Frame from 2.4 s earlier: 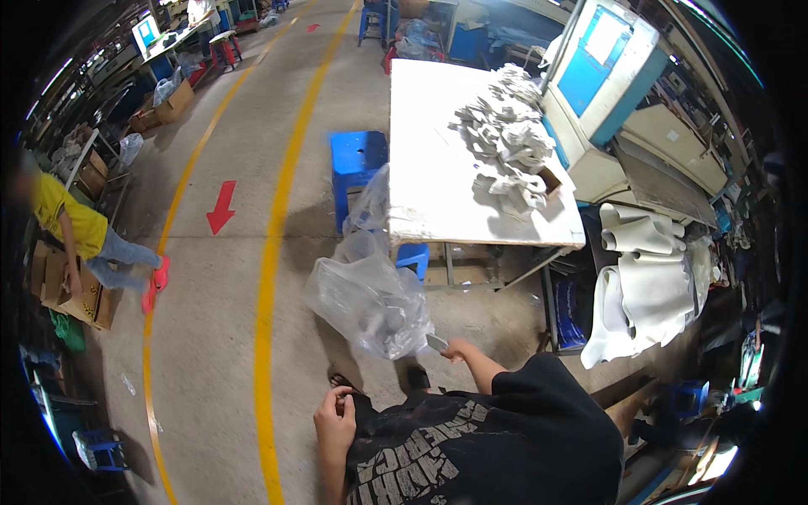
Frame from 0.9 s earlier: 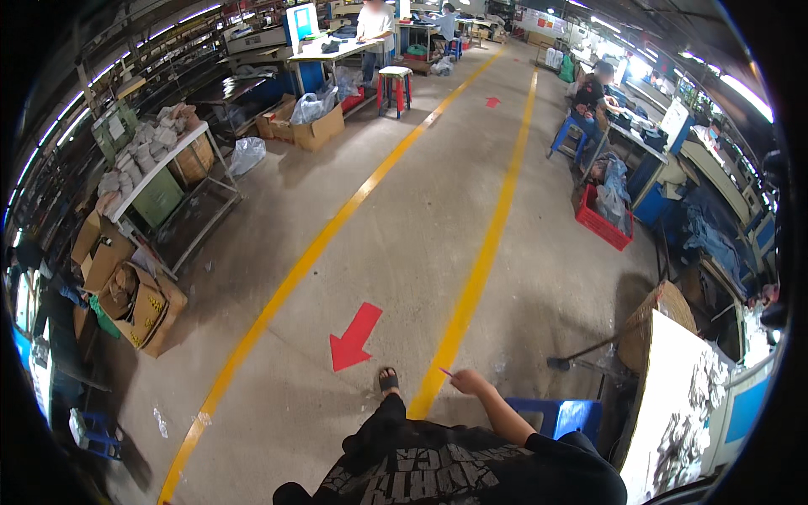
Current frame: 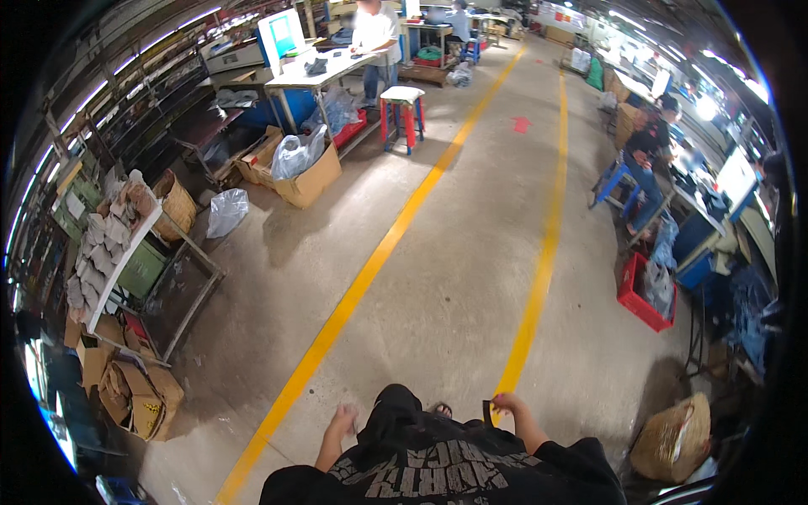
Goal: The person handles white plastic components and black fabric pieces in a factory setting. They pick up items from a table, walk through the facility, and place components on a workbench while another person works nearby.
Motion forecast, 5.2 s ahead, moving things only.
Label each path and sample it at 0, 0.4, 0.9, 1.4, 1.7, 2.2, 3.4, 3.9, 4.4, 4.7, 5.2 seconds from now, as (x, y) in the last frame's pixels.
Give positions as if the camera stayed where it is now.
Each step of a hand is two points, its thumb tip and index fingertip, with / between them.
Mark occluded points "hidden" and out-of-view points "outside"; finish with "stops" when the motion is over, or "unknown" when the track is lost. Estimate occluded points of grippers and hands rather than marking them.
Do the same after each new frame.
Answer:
pink pen: (492, 404) (477, 270) (448, 174) (427, 119) (414, 107) hidden (343, 34) (337, 37) stops
blank white tag cards: hidden hidden (355, 196) (355, 155) (355, 136) (355, 112) (337, 58) (335, 62) (335, 64) (341, 58) (336, 53)
left hand: (357, 414)/(352, 409) (347, 362)/(341, 364) (355, 203)/(351, 203) (354, 215)/(349, 220) (353, 162)/(347, 166) (352, 120)/(350, 126) (339, 69)/(341, 71) (335, 72)/(338, 74) (336, 73)/(331, 77) (345, 70)/(340, 71) (350, 63)/(347, 63)
right hand: (493, 400)/(491, 399) (476, 300)/(474, 305) (478, 247)/(475, 252) (438, 148)/(437, 157) (429, 134)/(427, 141) (430, 126)/(428, 130) (344, 67)/(343, 71) (346, 72)/(347, 75) (349, 68)/(354, 69) (349, 68)/(353, 69) (354, 58)/(356, 59)

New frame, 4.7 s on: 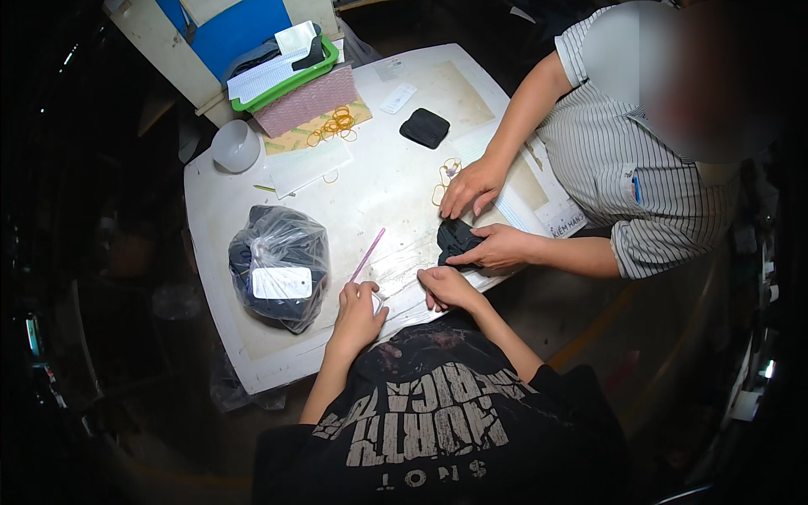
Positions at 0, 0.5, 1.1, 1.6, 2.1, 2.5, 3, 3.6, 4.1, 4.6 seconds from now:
blank white tag cards: (376, 307) (351, 312) stops
stack of T-shaped black fabric pieces: (457, 242) (460, 260) (454, 256) (452, 253) (426, 256) (407, 261) (401, 270) (400, 266) (394, 270) (415, 253)
left hand: (384, 312)/(372, 289) (420, 289)/(418, 264) (439, 289)/(434, 268) (447, 279)/(442, 262) (389, 238)/(424, 235) (387, 244)/(408, 243) (392, 252)/(406, 246) (374, 246)/(393, 233) (371, 241)/(394, 231) (392, 259)/(376, 228)
right hand: (418, 276)/(425, 294) (442, 296)/(448, 293) (454, 292)/(462, 238) (457, 279)/(459, 241) (439, 252)/(434, 234) (432, 254)/(432, 240) (441, 285)/(419, 258) (396, 282)/(409, 243) (405, 286)/(401, 240) (433, 270)/(428, 239)

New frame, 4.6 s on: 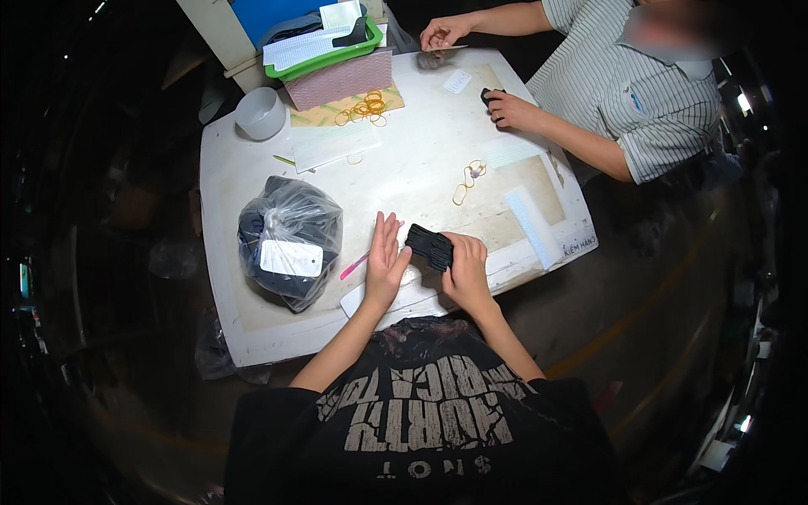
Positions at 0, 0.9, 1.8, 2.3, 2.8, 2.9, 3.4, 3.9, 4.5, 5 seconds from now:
stack of T-shaped black fabric pieces: (429, 247) (448, 264) (443, 264) (434, 250) (385, 231) (385, 231) (378, 239) (380, 238) (439, 248) (438, 251)
white label tag with writing: (457, 81) (457, 81) (457, 81) (461, 112) (513, 24) (454, 130) (435, 219) (432, 225) hidden hidden
left hand: (407, 250)/(394, 216) (425, 273)/(434, 238) (421, 276)/(431, 250) (424, 262)/(416, 240) (390, 234)/(389, 235) (389, 234)/(386, 237) (383, 239)/(394, 230) (359, 234)/(402, 227) (431, 266)/(424, 236) (436, 271)/(421, 229)
right hand: (446, 267)/(445, 235) (464, 216)/(463, 204) (470, 152)/(467, 142) (427, 165)/(426, 145) (434, 189)/(433, 181) (428, 216)/(425, 202) (405, 276)/(402, 255) (401, 282)/(398, 261) (460, 266)/(456, 223) (450, 272)/(450, 230)

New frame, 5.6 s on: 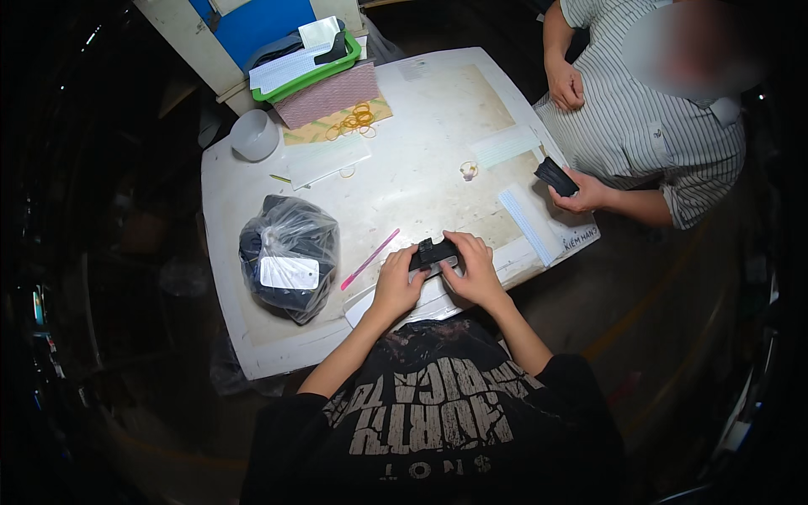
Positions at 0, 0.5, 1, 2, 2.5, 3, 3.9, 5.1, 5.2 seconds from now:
stack of T-shaped black fabric pieces: (434, 255) (423, 264) (417, 268) (406, 253) (423, 275) (425, 271) (373, 290) (289, 388) (288, 388)
white label tag with writing: hidden (413, 271) (424, 281) (406, 281) (426, 278) (425, 277) hidden (275, 391) (275, 390)
oval black fabric bundle with tag: (555, 177) (555, 177) (555, 177) (555, 177) (555, 177) (406, 212) (412, 237) (232, 337) (232, 337)
yellow rubber band: hidden hidden (436, 234) (440, 279) (427, 279) (410, 283) (372, 292) hidden hidden
left hand: (423, 272)/(415, 247) (406, 273)/(431, 265) (419, 278)/(413, 268) (413, 273)/(403, 257) (411, 289)/(404, 278) (418, 284)/(400, 247) (369, 316)/(370, 274) (287, 380)/(292, 381) (287, 380)/(292, 381)
right hand: (449, 263)/(450, 234) (464, 239)/(435, 224) (496, 239)/(459, 193) (461, 283)/(440, 224) (457, 258)/(448, 252) (423, 236)/(429, 198) (447, 226)/(410, 222) (247, 317)/(255, 322) (247, 318)/(255, 323)

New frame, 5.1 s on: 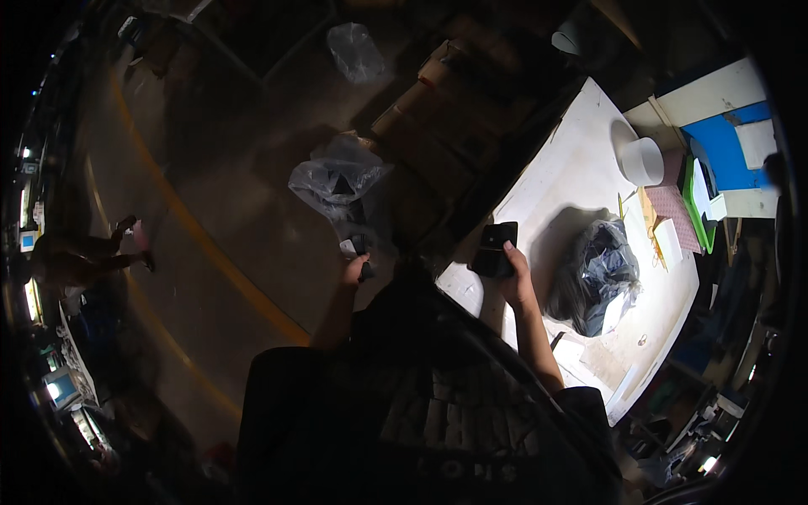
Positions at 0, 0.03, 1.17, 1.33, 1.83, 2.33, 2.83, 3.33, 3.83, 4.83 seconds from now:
stack of T-shaped black fabric pieces: (357, 256) (356, 255) (338, 184) (327, 175) hidden hidden hidden hidden hidden hidden
oval black fabric bundle with tag: (495, 250) (495, 250) (532, 288) (526, 286) (512, 256) (308, 142) (301, 134) (341, 95) (324, 92) (311, 17)
clear plastic bag with handles: (356, 52) (356, 52) (356, 52) (356, 52) (356, 52) (356, 52) (356, 52) (356, 52) (356, 52) (349, 34)
left hand: (367, 251)/(366, 254) (366, 250)/(364, 253) (346, 195)/(345, 171) (329, 189)/(328, 161) (290, 211)/(280, 185) (201, 209)/(205, 206) (203, 193)/(209, 194) (254, 78)/(258, 79) (323, 27)/(327, 28) (336, 48)/(343, 54)
right hand: (509, 243)/(492, 243) (508, 244)/(491, 243) (540, 282)/(531, 272) (528, 289)/(535, 275) (522, 264)/(532, 254) (320, 146)/(333, 153) (306, 143)/(331, 154) (342, 112)/(358, 126) (324, 113)/(331, 126) (297, 49)/(301, 66)

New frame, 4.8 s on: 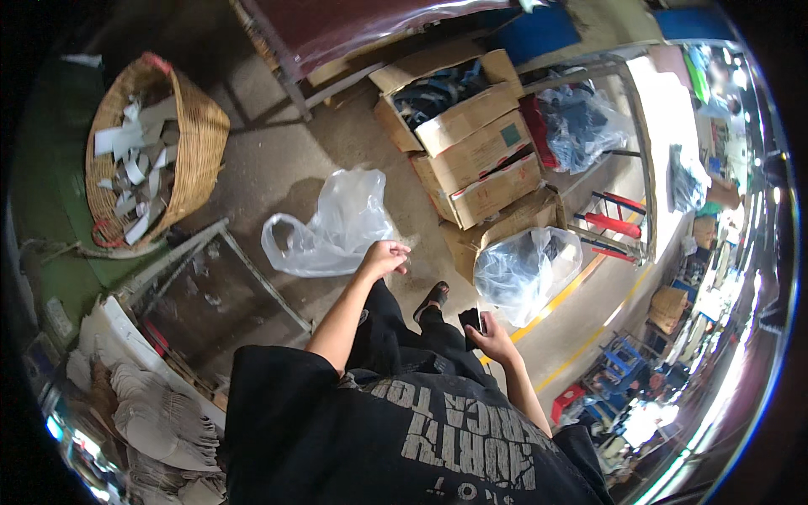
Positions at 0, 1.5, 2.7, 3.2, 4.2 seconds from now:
oval black fabric bundle with tag: (472, 324) (461, 320) (598, 303) (623, 286) hidden
clear plastic bag with handles: (335, 227) (435, 232) (584, 236) (605, 241) (537, 223)
left hand: (397, 261)/(402, 252) (440, 280)/(449, 261) (601, 267)/(597, 236) (622, 309)/(627, 309) (472, 195)/(475, 191)
right hand: (467, 330)/(478, 321) (468, 302)/(456, 300) (590, 320)/(607, 292) (629, 300)/(614, 271) (551, 296)/(543, 291)

